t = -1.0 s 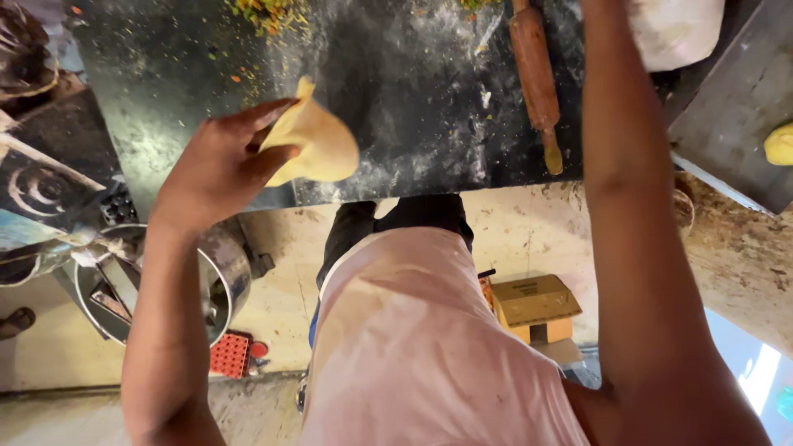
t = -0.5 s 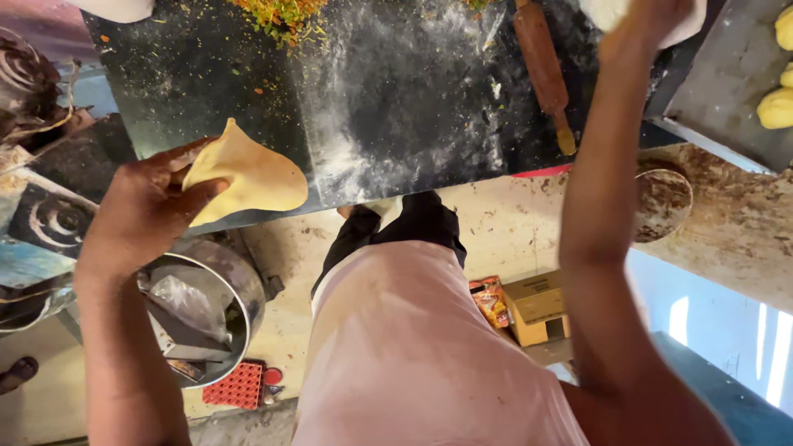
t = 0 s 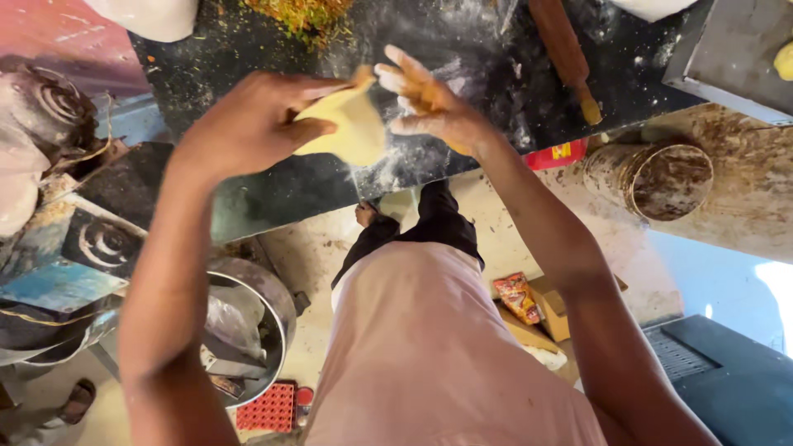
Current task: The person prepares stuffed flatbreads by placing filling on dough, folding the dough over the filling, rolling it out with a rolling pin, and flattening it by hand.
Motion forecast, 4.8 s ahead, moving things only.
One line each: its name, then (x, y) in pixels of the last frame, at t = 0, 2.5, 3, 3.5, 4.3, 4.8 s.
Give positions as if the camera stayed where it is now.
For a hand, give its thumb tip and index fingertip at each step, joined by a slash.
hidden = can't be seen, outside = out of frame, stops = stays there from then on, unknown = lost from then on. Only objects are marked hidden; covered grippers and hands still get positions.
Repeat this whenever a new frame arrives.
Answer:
yellow flatbread dough: (347, 124) (398, 37) (398, 37) (398, 37) (413, 76) (415, 70)
handful of vegetable filling: hidden hidden hidden outside (410, 104) (417, 99)
left hand: (328, 132)/(350, 87) outside outside outside (358, 64)/(393, 47) (395, 54)/(410, 42)

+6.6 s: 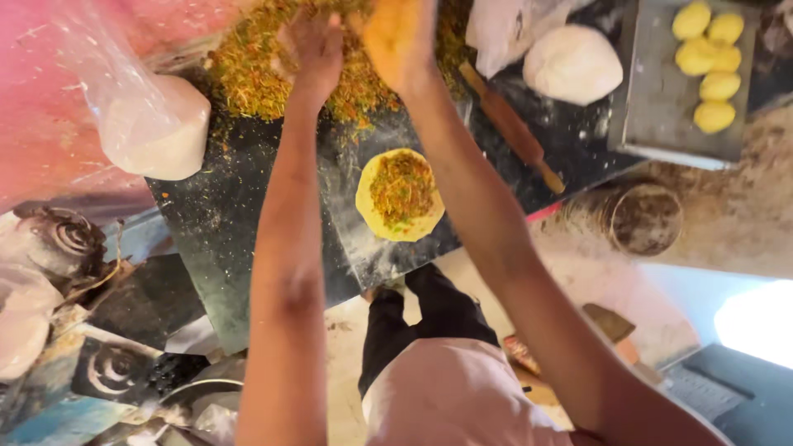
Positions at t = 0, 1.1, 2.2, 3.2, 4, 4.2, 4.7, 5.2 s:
yellow flatbread dough: (400, 195) (414, 210) (446, 205) (446, 182) (446, 188) (446, 188) (450, 193) (447, 204)
handful of vegetable filling: (403, 190) (412, 198) (443, 176) (439, 155) (437, 156) (439, 160) (452, 166) (434, 216)
left hand: (332, 10)/outside (375, 200)/(376, 196) (438, 199)/(437, 192) (436, 183)/(433, 173) (433, 182)/(431, 172) (435, 183)/(432, 171) (435, 187)/(434, 171) (437, 186)/(443, 162)
right hand: (341, 20)/(335, 8) (448, 200)/(448, 192) (448, 203)/(448, 193) (448, 115)/(433, 95) (435, 142)/(422, 139) (419, 147)/(414, 143) (459, 149)/(441, 146) (461, 173)/(440, 166)

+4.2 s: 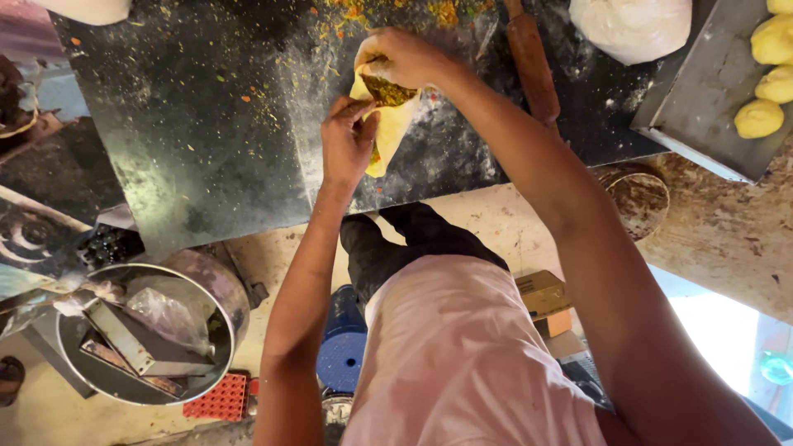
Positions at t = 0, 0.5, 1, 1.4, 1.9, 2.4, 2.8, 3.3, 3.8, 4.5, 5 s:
yellow flatbread dough: (387, 120) (392, 127) (388, 140) (390, 138) (390, 148) (377, 149) (381, 148) (377, 155) (408, 135) (405, 147) (398, 146)
handful of vegetable filling: (389, 90) (402, 100) (376, 153) (373, 156) (375, 162) (366, 161) (377, 162) (400, 157) (421, 131) (412, 139) (408, 141)
small clump of vegetable filling: hidden (390, 67) (419, 72) stops
left hand: (376, 112)/(375, 98) (378, 118)/(379, 100) (382, 119)/(391, 92) (382, 122)/(388, 108) (385, 122)/(390, 113) (377, 119)/(381, 118) (374, 114)/(395, 69) (375, 165)/(346, 121) (400, 149)/(391, 116) (398, 155)/(391, 114) (392, 154)/(397, 120)
right hand: (369, 70)/(364, 63) (413, 82)/(394, 74) (410, 109)/(388, 97) (422, 112)/(419, 93) (406, 129)/(403, 112) (389, 119)/(397, 105) (387, 126)/(398, 120) (372, 151)/(360, 150) (428, 135)/(426, 121) (424, 133)/(411, 123) (428, 141)/(424, 129)

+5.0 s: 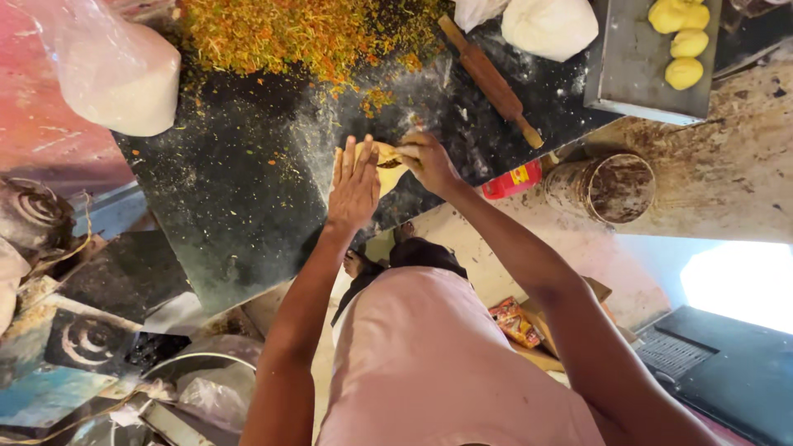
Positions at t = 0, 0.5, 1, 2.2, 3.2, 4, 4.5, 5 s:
yellow flatbread dough: (382, 168) (380, 171) (374, 172) (363, 171) (380, 171) (312, 179) (277, 210) (283, 201)
left hand: (377, 175)/(375, 147) (374, 176)/(375, 153) (374, 178)/(376, 152) (353, 184)/(351, 156) (356, 178)/(345, 141) (290, 186)/(296, 167) (252, 213)/(247, 189) (261, 212)/(264, 186)
right hand: (407, 159)/(401, 149) (410, 168)/(402, 149) (391, 183)/(387, 165) (367, 177)/(367, 167) (388, 161)/(390, 152) (408, 94)/(446, 74) (409, 211)/(366, 182) (429, 48)/(427, 24)

